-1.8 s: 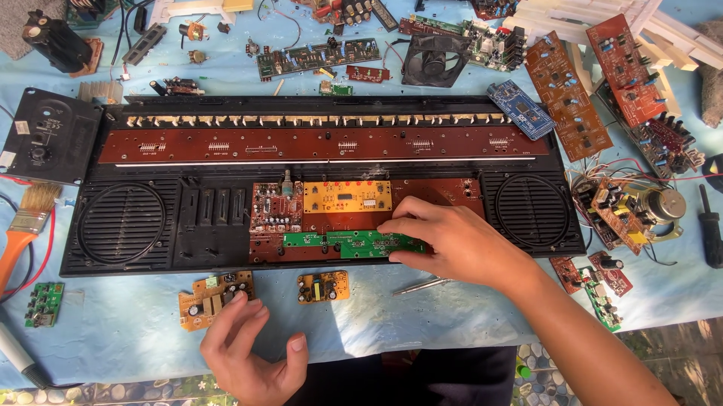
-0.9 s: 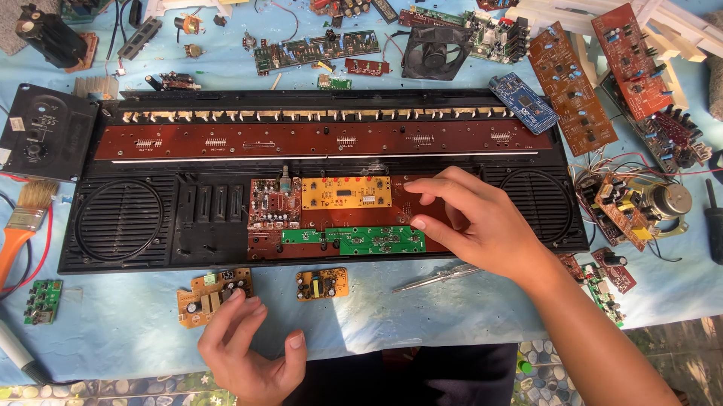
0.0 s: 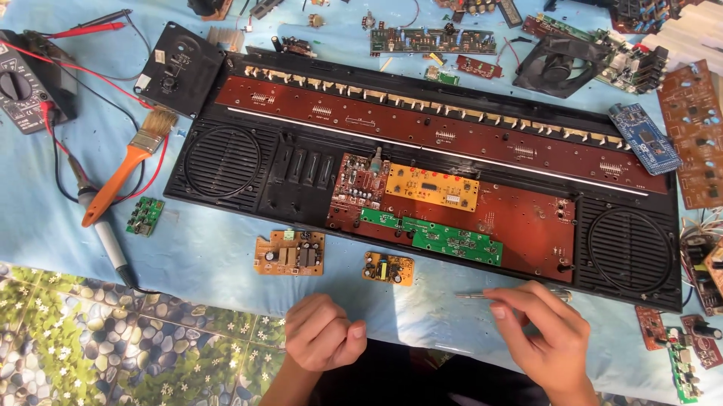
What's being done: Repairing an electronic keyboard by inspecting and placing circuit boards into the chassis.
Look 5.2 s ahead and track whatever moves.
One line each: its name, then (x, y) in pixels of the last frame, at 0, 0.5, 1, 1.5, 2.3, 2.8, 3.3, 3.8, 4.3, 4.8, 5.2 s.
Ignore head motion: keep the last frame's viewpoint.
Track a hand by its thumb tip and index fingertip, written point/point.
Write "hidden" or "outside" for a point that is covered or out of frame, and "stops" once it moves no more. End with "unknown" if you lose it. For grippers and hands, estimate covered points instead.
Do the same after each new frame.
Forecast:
small green circuit board with push buttons: (145, 215) (145, 215) (147, 215) (220, 226) (468, 296) (479, 296) (483, 296) (488, 298) (458, 295) (478, 300) (475, 301)
narrow green circuit board with silver ports: (682, 365) (682, 365) (682, 365) (682, 365) (682, 365) (682, 365) (682, 365) (682, 365) (682, 365) (684, 371) outside
left hand: (358, 325)/(343, 334) (183, 236)/(145, 223) (150, 237)/(134, 234) (222, 249)/(209, 247) (457, 314)/(458, 303) (463, 311)/(466, 298) (464, 306)/(464, 292) (461, 304)/(462, 294) (442, 306)/(445, 301) (462, 317)/(464, 304) (460, 316)/(466, 306)
right hand: (498, 305)/(488, 296) (513, 293)/(507, 297) (510, 298)/(499, 297) (513, 297)/(500, 294) (472, 316)/(494, 280) (481, 313)/(499, 280) (489, 314)/(504, 282) (492, 336)/(514, 285) outside outside outside

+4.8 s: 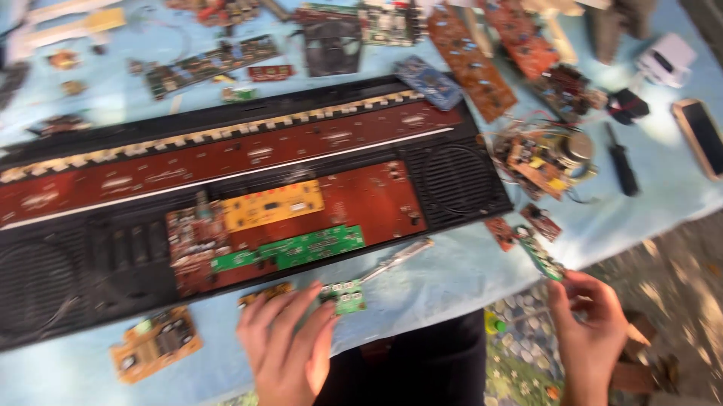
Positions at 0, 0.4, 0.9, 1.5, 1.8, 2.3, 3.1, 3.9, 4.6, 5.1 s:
narrow green circuit board with silver ports: (539, 253) (611, 273) (390, 207) (374, 196) (373, 196) (352, 212) (346, 216) (339, 216) (329, 219) (320, 222)
right hand: (556, 284)/(570, 277) (599, 292)/(619, 303) (418, 198)/(417, 183) (397, 188)/(390, 176) (393, 208)/(390, 184) (372, 221)/(368, 201) (372, 223)/(364, 207) (366, 218)/(357, 208) (351, 212)/(347, 208) (343, 216)/(339, 210)

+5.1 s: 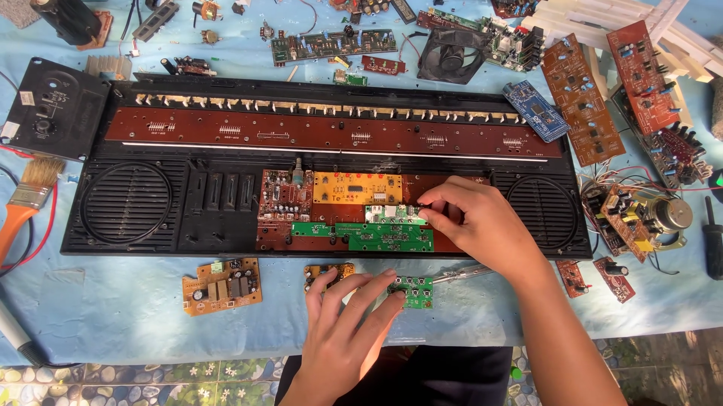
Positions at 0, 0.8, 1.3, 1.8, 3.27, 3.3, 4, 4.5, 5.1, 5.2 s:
narrow green circuit board with silver ports: (395, 214) (385, 214) (375, 214) (371, 213) (355, 212) (355, 213) (350, 212) stops
right hand: (424, 214)/(421, 207) (413, 214)/(413, 208) (404, 214)/(406, 209) (400, 212)/(403, 208) (385, 211)/(388, 204) (385, 211)/(388, 204) (379, 209)/(382, 204) (375, 211)/(379, 205) (372, 213)/(365, 200) (369, 214)/(363, 202)

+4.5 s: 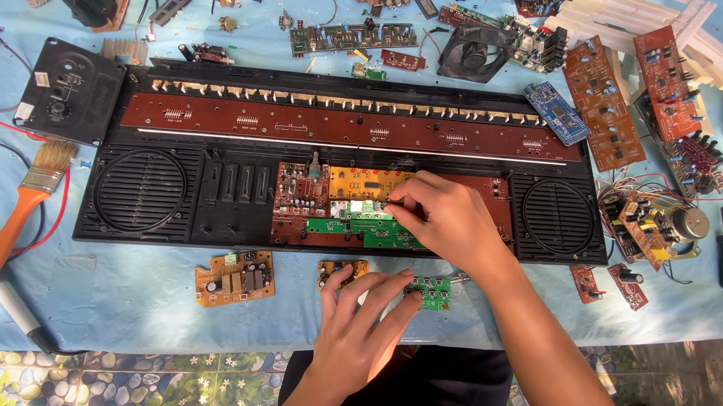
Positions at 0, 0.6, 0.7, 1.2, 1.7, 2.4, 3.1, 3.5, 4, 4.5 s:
right hand: (392, 208)/(395, 201) (389, 209)/(382, 196) (386, 211)/(380, 198) (384, 209)/(369, 201) (383, 209)/(370, 200) (383, 211)/(371, 202) (378, 212)/(368, 201) (382, 209)/(370, 192) (377, 214)/(369, 193) (375, 217)/(368, 197)

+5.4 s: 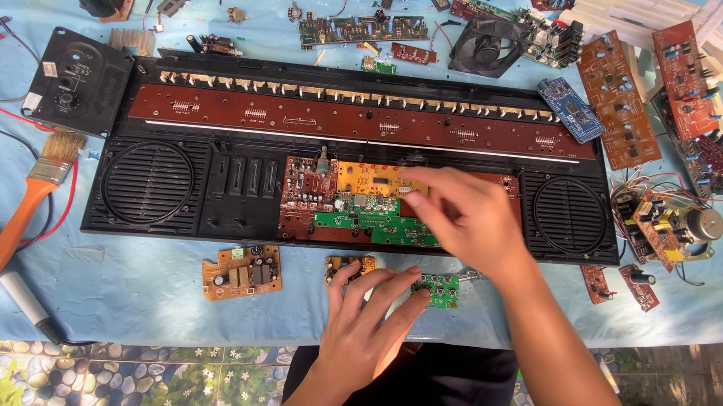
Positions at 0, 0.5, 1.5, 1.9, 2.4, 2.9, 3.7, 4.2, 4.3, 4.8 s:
small green circuit board with push buttons: (436, 291) (435, 292) (434, 305) (440, 311) (439, 313) (454, 312) (451, 321) (434, 324) (436, 321) (444, 324)
left hand: (412, 298)/(422, 299) (423, 303)/(423, 302) (435, 322)/(426, 293) (441, 332)/(436, 301) (429, 322)/(430, 311) (443, 323)/(447, 305) (452, 334)/(446, 315) (444, 340)/(441, 324) (442, 338)/(435, 325) (436, 322)/(434, 322)
right hand: (412, 199)/(404, 177) (481, 326)/(471, 282) (442, 321)/(463, 281) (456, 308)/(460, 317) (458, 310)/(459, 313) (451, 318)/(447, 308) (450, 322)/(443, 319) (438, 322)/(431, 318) (434, 319)/(429, 313) (441, 325)/(436, 317)

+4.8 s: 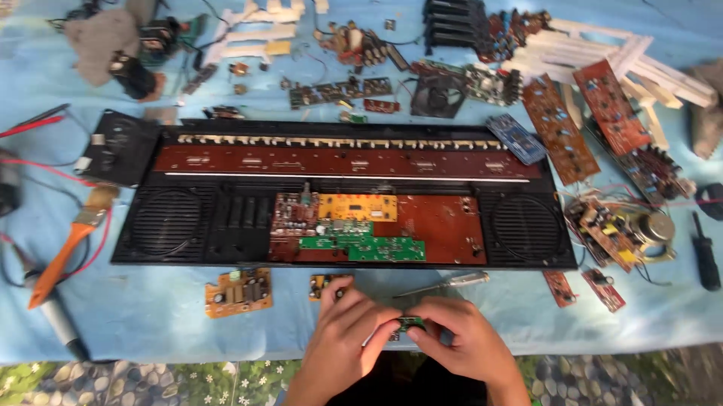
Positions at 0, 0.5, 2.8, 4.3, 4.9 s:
small green circuit board with push buttons: (408, 325) (410, 321) (410, 303) (424, 305) (446, 310)
left hand: (397, 320)/(397, 321) (402, 319)/(400, 315) (387, 393)/(417, 398) (426, 323)/(416, 289) (438, 326)/(429, 299)
right hand: (407, 327)/(405, 322) (407, 321)/(409, 325) (418, 305)/(413, 296) (447, 302)/(433, 281) (467, 290)/(453, 279)

